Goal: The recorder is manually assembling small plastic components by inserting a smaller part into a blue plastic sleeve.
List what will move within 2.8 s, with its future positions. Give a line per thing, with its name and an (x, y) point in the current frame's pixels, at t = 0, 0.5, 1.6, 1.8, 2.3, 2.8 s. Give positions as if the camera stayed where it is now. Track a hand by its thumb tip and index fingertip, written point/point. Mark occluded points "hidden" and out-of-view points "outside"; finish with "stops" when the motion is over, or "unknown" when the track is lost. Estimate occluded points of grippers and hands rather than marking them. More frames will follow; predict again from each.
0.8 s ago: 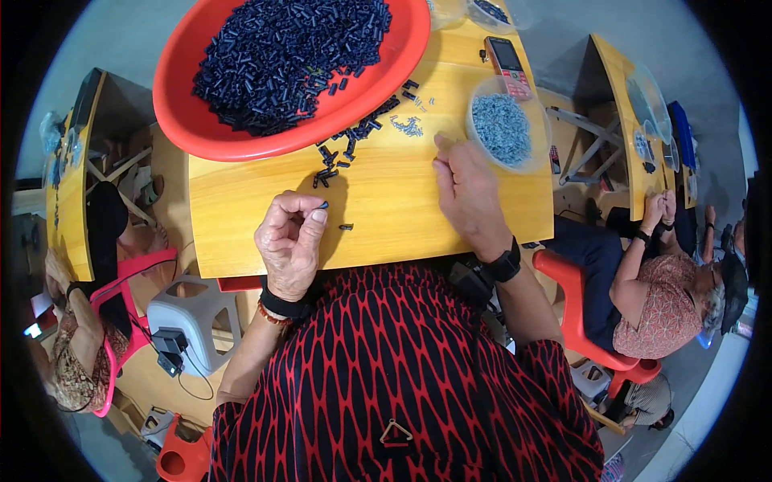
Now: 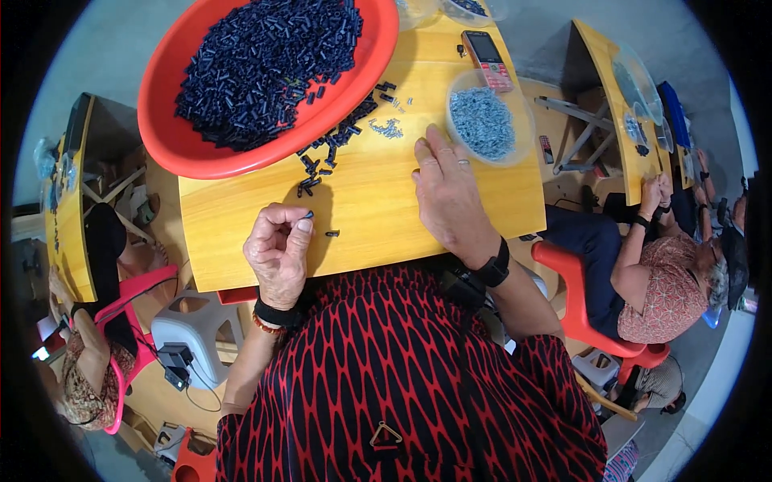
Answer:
dark blue plastic sleeve: (309, 214) (309, 215) (290, 206) (294, 206) (293, 207) (299, 211)
tiny pale grey-blue insert: hidden hidden (390, 163) (382, 171) (362, 190) (303, 210)
left hand: (306, 220)/(301, 215) (308, 222)/(302, 216) (290, 212)/(284, 202) (292, 213)/(290, 202) (290, 212)/(287, 204) (289, 218)/(295, 207)
right hand: (423, 176)/(424, 147) (420, 194)/(415, 169) (418, 175)/(408, 151) (402, 168)/(397, 159) (370, 194)/(371, 185) (311, 203)/(301, 197)

